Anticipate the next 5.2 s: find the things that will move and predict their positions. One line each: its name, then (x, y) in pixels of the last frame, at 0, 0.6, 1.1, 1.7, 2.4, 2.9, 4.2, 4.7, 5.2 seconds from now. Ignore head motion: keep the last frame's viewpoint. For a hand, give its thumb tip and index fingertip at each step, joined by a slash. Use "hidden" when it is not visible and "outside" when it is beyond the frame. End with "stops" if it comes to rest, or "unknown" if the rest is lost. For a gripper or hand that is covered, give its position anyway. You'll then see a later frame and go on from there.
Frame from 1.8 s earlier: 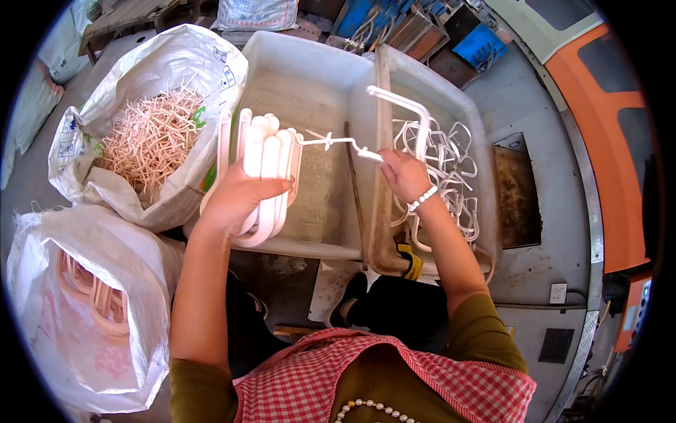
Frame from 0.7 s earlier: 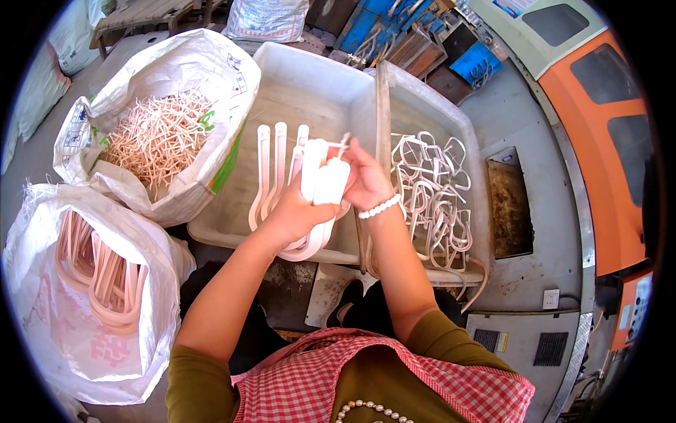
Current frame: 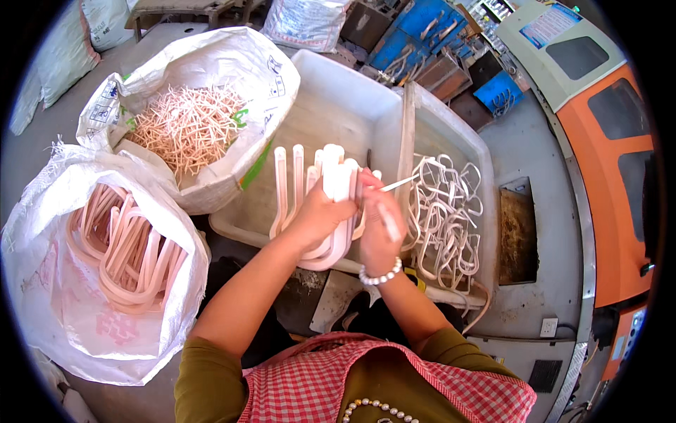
bunch of pink U-shaped plastic handles: (325, 203) (332, 202) (332, 200) (341, 206) (310, 163) (306, 185) (341, 234) (374, 255) (363, 281)
thin pink plastic sprue: (393, 185) (371, 167) (385, 168) (402, 169) (397, 210) (558, 172) hidden hidden hidden
left hand: (355, 205)/(357, 178) (349, 207)/(355, 189) (340, 199)/(347, 180) (343, 198)/(355, 188) (348, 205)/(342, 178) (332, 178)/(331, 163) (359, 211)/(359, 213) (330, 195)/(337, 213) (339, 251)/(387, 260)
right hand: (365, 200)/(362, 192) (380, 169)/(378, 152) (379, 198)/(371, 178) (418, 173)/(401, 161) (404, 202)/(387, 209) (582, 180)/(574, 139) (352, 243)/(346, 230) (401, 289)/(399, 270) (392, 297)/(381, 297)

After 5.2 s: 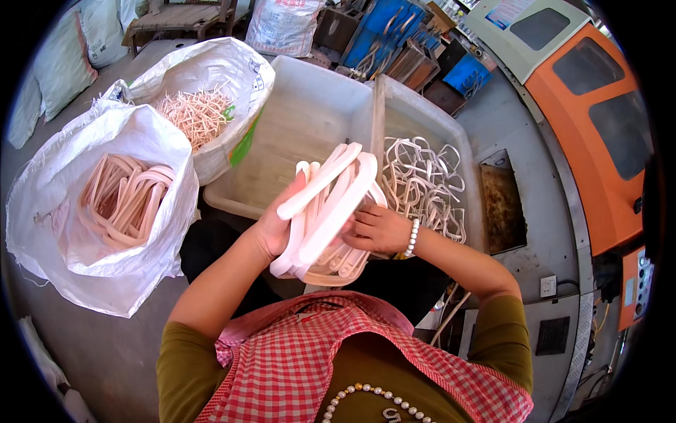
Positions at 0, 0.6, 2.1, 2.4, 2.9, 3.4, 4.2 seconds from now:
bunch of pink U-shaped plastic handles: (330, 211) (325, 231) (89, 186) (105, 199) (70, 165) (118, 182) (110, 164)
white woven sack of pink handles: (103, 206) (103, 206) (110, 203) (106, 198) (105, 186) (101, 181) (104, 176)
left hand: (298, 167)/(346, 187) (313, 246)/(361, 236) (111, 247)/(136, 216) (127, 276)/(152, 247) (76, 181)/(103, 164) (138, 222)/(144, 213) (129, 206)/(129, 196)
right hand: (363, 237)/(352, 235) (311, 203)/(289, 182) (164, 102)/(165, 102) (160, 99)/(162, 95) (151, 101)/(154, 92) (147, 109)/(149, 98) (152, 115)/(153, 101)

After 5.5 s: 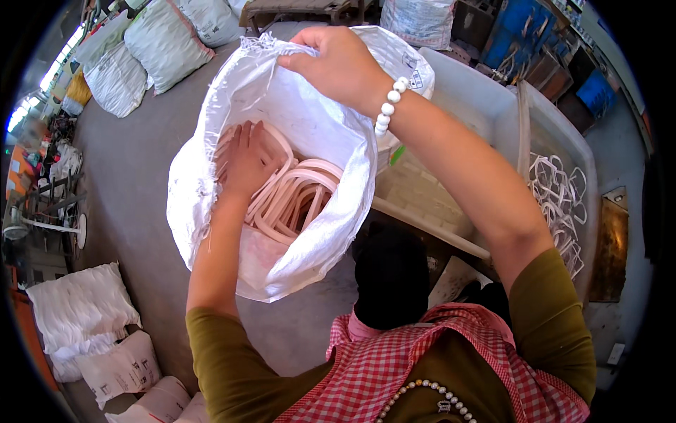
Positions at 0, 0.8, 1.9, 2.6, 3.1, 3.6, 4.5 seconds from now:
bunch of pink U-shaped plastic handles: (259, 159) (256, 161) (240, 207) (240, 207) (240, 207) (240, 207) hidden
white woven sack of pink handles: (275, 171) (272, 171) (249, 193) (276, 188) (280, 183) (221, 197) (369, 173)
long brown stick: (492, 163) (492, 163) (492, 163) (492, 163) (492, 163) (492, 163) (493, 192)
left hand: (281, 157)/(259, 124) (238, 158)/(221, 141) (236, 265)/(226, 252) (258, 201)/(244, 187) (257, 219)/(235, 189) (156, 142)/(140, 139) (457, 234)/(458, 215)
right hand: (283, 63)/(291, 58) (294, 54)/(296, 56) (316, 245)/(294, 229) (347, 241)/(326, 245) (357, 253)/(342, 255) (342, 280)/(328, 282) (481, 237)/(482, 240)

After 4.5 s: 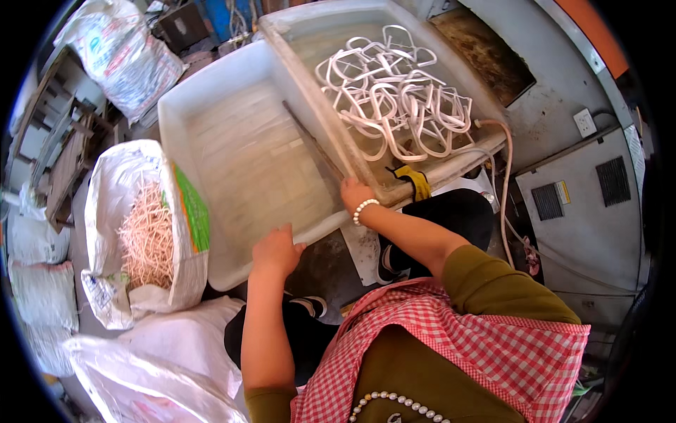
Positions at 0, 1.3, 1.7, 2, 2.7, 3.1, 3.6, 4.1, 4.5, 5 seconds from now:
long brown stick: (315, 142) (450, 139) (415, 134) (387, 139) (398, 102) (435, 69) (492, 20) (408, 96) (394, 184) (455, 126)
large tangle of pink plastic handles: (372, 87) (372, 87) (372, 87) (366, 80) (360, 57) (365, 24) outside (276, 86) (259, 193) (259, 193)
left hand: (299, 245)/(286, 226) (301, 229)/(289, 208) (298, 230)/(286, 211) (296, 232)/(284, 214) (299, 229)/(286, 211) (298, 226)/(284, 210) (299, 225)/(286, 211) (305, 235)/(294, 218) (308, 232)/(298, 220) (310, 236)/(299, 225)
right hand: (343, 188)/(348, 187) (516, 177)/(514, 175) (447, 157)/(446, 156) (407, 168)/(408, 168) (426, 148)/(423, 146) (477, 130)/(473, 127) (555, 119)/(546, 108) (515, 168)/(505, 154) (505, 185)/(497, 168) (539, 159)/(534, 148)

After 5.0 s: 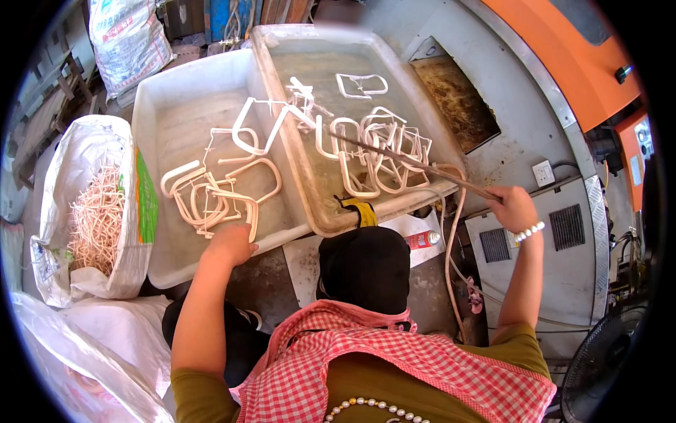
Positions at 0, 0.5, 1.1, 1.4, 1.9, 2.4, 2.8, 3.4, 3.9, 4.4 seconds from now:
long brown stick: (414, 164) (348, 166) (341, 151) (342, 140) (328, 129) (309, 144) (349, 103) (375, 214) (399, 165) (364, 121)
pink plastic handles joined by sprues: (277, 116) (277, 116) (289, 97) (290, 88) (253, 110) (261, 150) (260, 101) (241, 193) stops
pink plastic handles joined by sprues: (357, 137) (357, 137) (357, 137) (357, 137) (357, 137) (357, 137) (357, 137) (357, 137) (357, 137) (344, 111)
left hand: (255, 247)/(246, 235) (255, 247)/(245, 235) (256, 247)/(246, 236) (255, 246)/(245, 234) (254, 246)/(245, 234) (260, 241)/(250, 226) (266, 241)/(256, 225) (265, 246)/(255, 234) (270, 246)/(261, 234) (263, 253)/(255, 236)
right hand: (491, 202)/(488, 192) (385, 200)/(385, 198) (370, 209)/(369, 206) (376, 203)/(375, 199) (410, 199)/(409, 186) (413, 210)/(412, 193) (433, 208)/(435, 185) (469, 242)/(467, 229) (439, 207)/(441, 200) (386, 151)/(390, 149)

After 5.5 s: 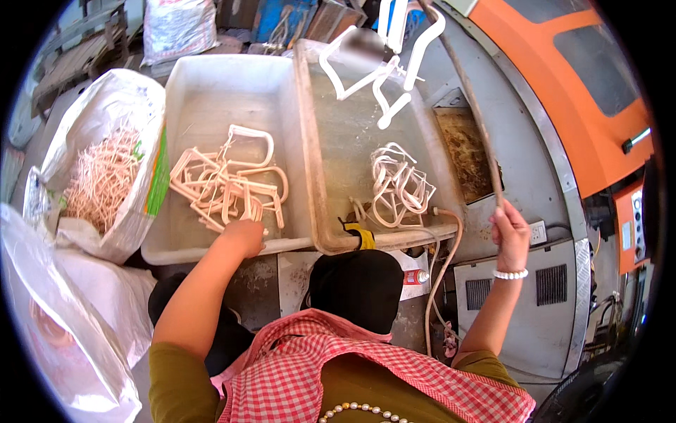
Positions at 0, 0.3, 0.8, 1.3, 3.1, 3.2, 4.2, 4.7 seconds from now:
long brown stick: (470, 95) (412, 130) (439, 188) (456, 244) (394, 212) (391, 210) (392, 190) (381, 172)
pink plastic handles joined by sprues: (382, 55) (282, 104) (224, 190) stops
small tangle of pink plastic handles: (400, 185) (400, 185) (400, 185) (400, 185) (361, 162) (361, 162) (354, 161) (360, 159)
right hand: (499, 211)/(499, 199) (464, 227)/(464, 210) (489, 263)/(491, 254) (485, 278)/(483, 275) (434, 271)/(437, 264) (430, 268)/(433, 261) (429, 231)/(429, 232) (393, 205)/(395, 207)

